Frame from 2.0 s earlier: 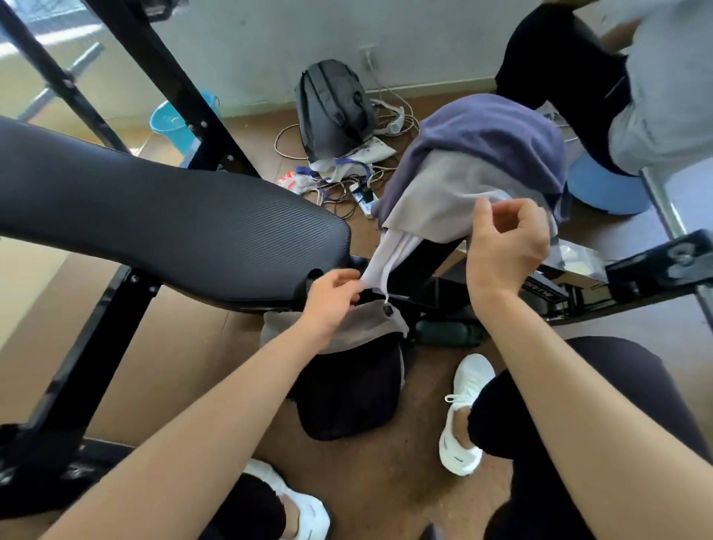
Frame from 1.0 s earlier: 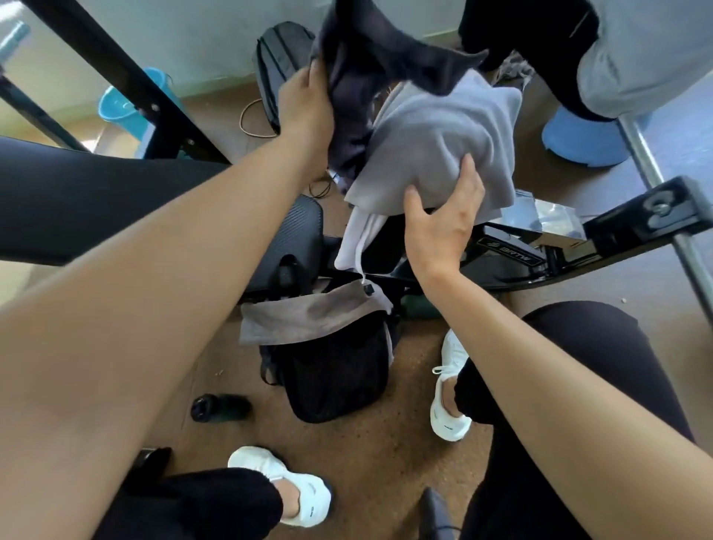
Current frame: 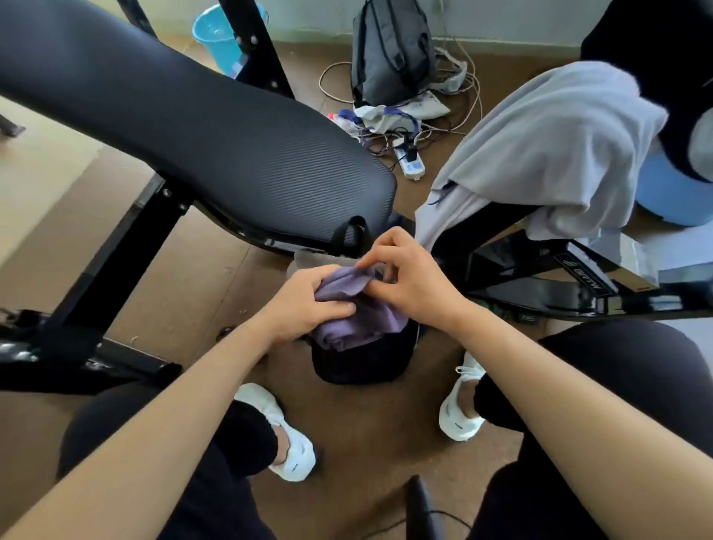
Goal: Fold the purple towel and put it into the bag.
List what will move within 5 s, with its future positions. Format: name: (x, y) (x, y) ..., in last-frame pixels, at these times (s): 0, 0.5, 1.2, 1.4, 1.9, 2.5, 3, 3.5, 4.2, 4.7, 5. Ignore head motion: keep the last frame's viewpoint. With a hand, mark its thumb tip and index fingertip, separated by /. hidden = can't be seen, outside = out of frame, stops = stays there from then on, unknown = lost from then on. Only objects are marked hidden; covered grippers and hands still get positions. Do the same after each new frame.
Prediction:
purple towel: (359, 310) (329, 337) (313, 459) (346, 407) (332, 389) (345, 383) (317, 344) (342, 353) (357, 394) (334, 361) (302, 392)
left hand: (355, 307)/(361, 280) (330, 319)/(338, 331) (325, 387)/(318, 390) (323, 429)/(298, 432) (313, 361)/(296, 375) (312, 368)/(300, 374) (172, 318)/(177, 328) (296, 334)/(297, 330) (358, 380)/(350, 345) (310, 330)/(308, 324) (315, 342)/(321, 329)
right hand: (361, 282)/(359, 268) (350, 252)/(353, 265) (328, 386)/(331, 392) (364, 319)/(361, 329) (406, 293)/(409, 289) (371, 340)/(368, 339) (417, 302)/(438, 324) (379, 311)/(367, 326) (379, 328)/(365, 325) (391, 289)/(391, 311) (323, 367)/(315, 319)

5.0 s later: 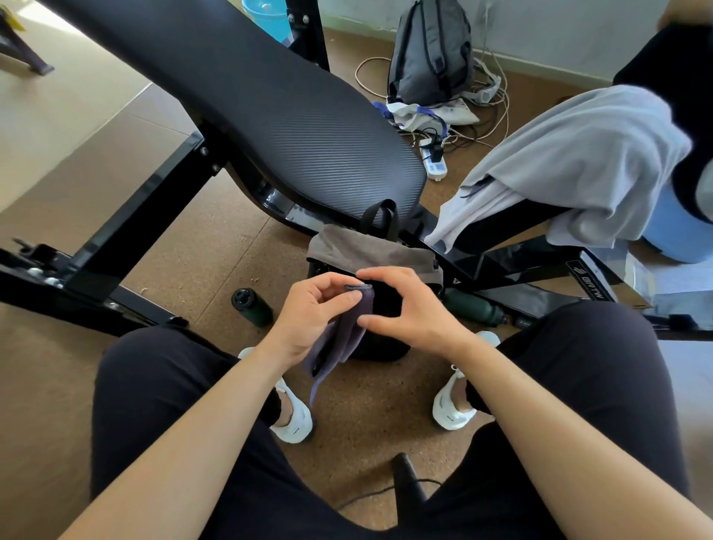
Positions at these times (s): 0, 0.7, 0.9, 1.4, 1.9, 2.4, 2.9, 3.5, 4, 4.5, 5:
purple towel: (341, 336) (406, 311) (396, 306) (402, 326) (411, 302) (398, 293) (368, 293) (369, 282) (368, 339) (369, 332) (359, 333)
left hand: (353, 297)/(361, 285) (365, 315)/(373, 295) (371, 316)/(377, 279) (382, 321)/(382, 315) (365, 328)/(366, 336) (323, 293)/(319, 286) (288, 267)/(270, 248) (297, 264)/(295, 274) (360, 301)/(357, 305) (355, 301)/(358, 311) (364, 295)/(364, 304)
right hand: (360, 319)/(357, 276) (398, 283)/(392, 280) (403, 281)/(392, 276) (398, 285)/(387, 281) (430, 251)/(428, 252) (471, 239)/(465, 250) (460, 244)/(457, 263) (442, 249)/(445, 269) (369, 307)/(370, 308) (363, 309)/(368, 317) (376, 309)/(357, 306)

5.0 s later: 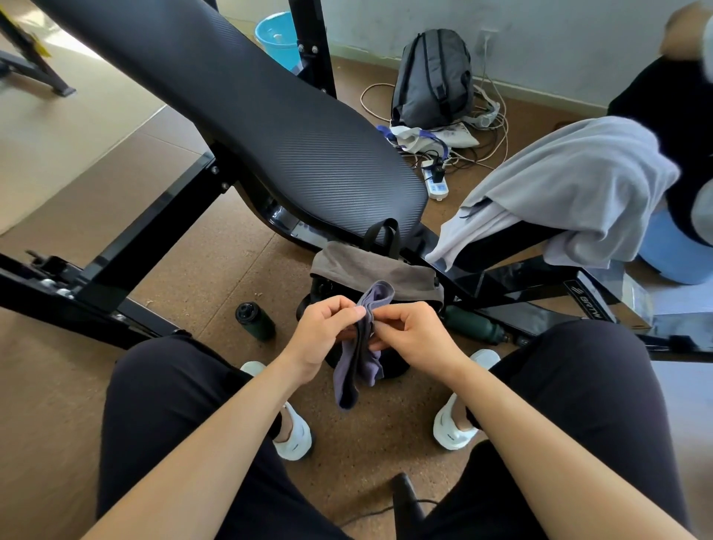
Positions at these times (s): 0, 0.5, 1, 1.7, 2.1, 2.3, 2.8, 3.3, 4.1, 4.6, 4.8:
purple towel: (360, 347) (376, 361) (393, 332) (391, 313) (391, 292) (383, 332) (410, 328) (417, 328) (396, 299) (380, 310) (373, 316)
left hand: (365, 311)/(365, 319) (375, 335)/(374, 318) (360, 342)/(370, 331) (334, 357)/(347, 340) (298, 307)/(311, 288) (304, 353)/(318, 343) (324, 379)/(350, 365) (320, 369)/(367, 353) (332, 300)/(323, 293) (305, 280)/(304, 302) (318, 281)/(320, 295)
right hand: (377, 325)/(359, 321) (375, 329)/(360, 290) (402, 294)/(397, 294) (448, 265)/(441, 265) (466, 256)/(468, 251) (450, 289)/(454, 293) (466, 257)/(467, 266) (476, 257)/(475, 265) (477, 248)/(474, 256) (453, 259)/(452, 268) (422, 266)/(423, 281)

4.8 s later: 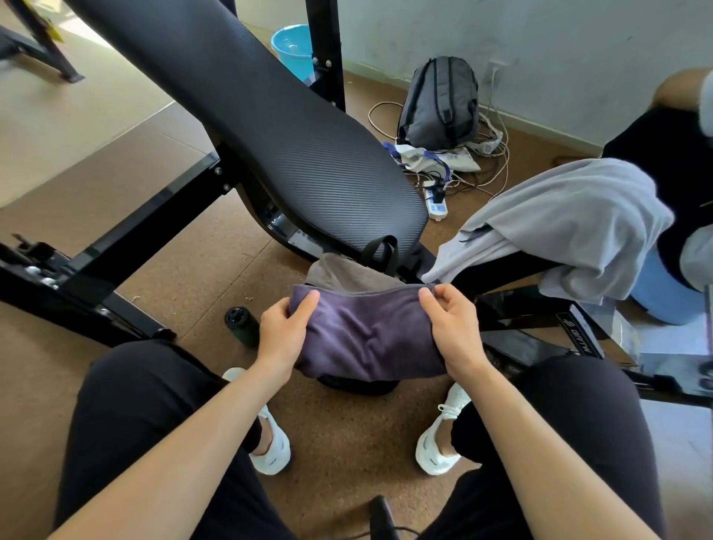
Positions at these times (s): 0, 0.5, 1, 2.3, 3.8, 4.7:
purple towel: (368, 334) (372, 353) (368, 328) (373, 318) (338, 345) (369, 310)
black bag with gray flap: (362, 321) (362, 321) (362, 321) (362, 321) (362, 321) (369, 304)
left hand: (315, 294)/(315, 308) (353, 308)/(364, 319) (324, 296)/(323, 288) (361, 336)/(354, 316) (354, 323)/(333, 343) (358, 323)/(357, 304)
right hand: (421, 288)/(421, 303) (367, 318)/(369, 311) (394, 299)/(382, 294) (396, 306)/(394, 296) (377, 336)/(373, 326) (400, 271)/(383, 245)

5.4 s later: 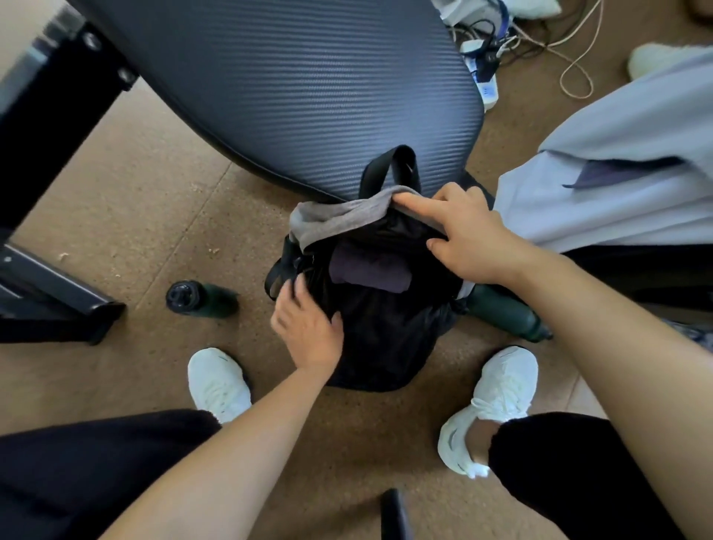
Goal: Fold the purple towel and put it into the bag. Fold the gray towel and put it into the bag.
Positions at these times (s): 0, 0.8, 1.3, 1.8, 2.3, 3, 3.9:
light gray towel: (646, 117) (646, 117) (646, 117) (646, 117) outside hidden outside
black bag with gray flap: (373, 292) (383, 313) (381, 315) (393, 363) (363, 367) stops
left hand: (340, 316)/(299, 281) (298, 347)/(305, 354) (323, 365)/(321, 344) (391, 338)/(389, 308) outside unknown
right hand: (432, 233)/(397, 183) (483, 192)/(433, 159) (457, 224)/(411, 191) (482, 308)/(464, 247) outside unknown

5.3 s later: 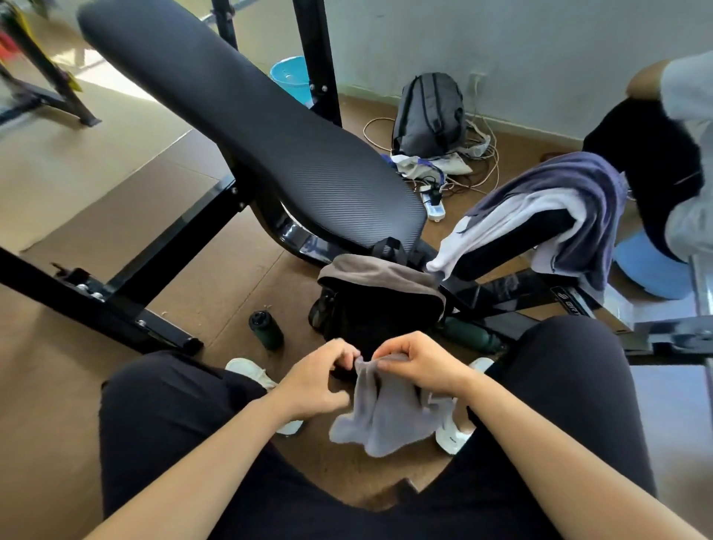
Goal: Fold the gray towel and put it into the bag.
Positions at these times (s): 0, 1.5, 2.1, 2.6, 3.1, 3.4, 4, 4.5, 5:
light gray towel: (388, 410) (368, 361) (389, 349) (391, 344) (363, 383) (382, 369) (360, 383) (333, 349) (352, 351)
left hand: (350, 393)/(354, 369) (354, 326)/(359, 327) (344, 364)/(357, 363) (347, 323)/(349, 335) (371, 345)/(379, 332) (373, 344)/(381, 332) (361, 329)/(367, 325) (279, 292)/(285, 287) (271, 308)/(273, 305)
right hand: (378, 362)/(372, 363) (401, 334)/(405, 298) (437, 298)/(439, 309) (440, 298)/(438, 294) (388, 353)/(380, 342) (384, 341)/(384, 342) (375, 365)/(379, 357) (408, 387)/(412, 383) (429, 332)/(444, 336)

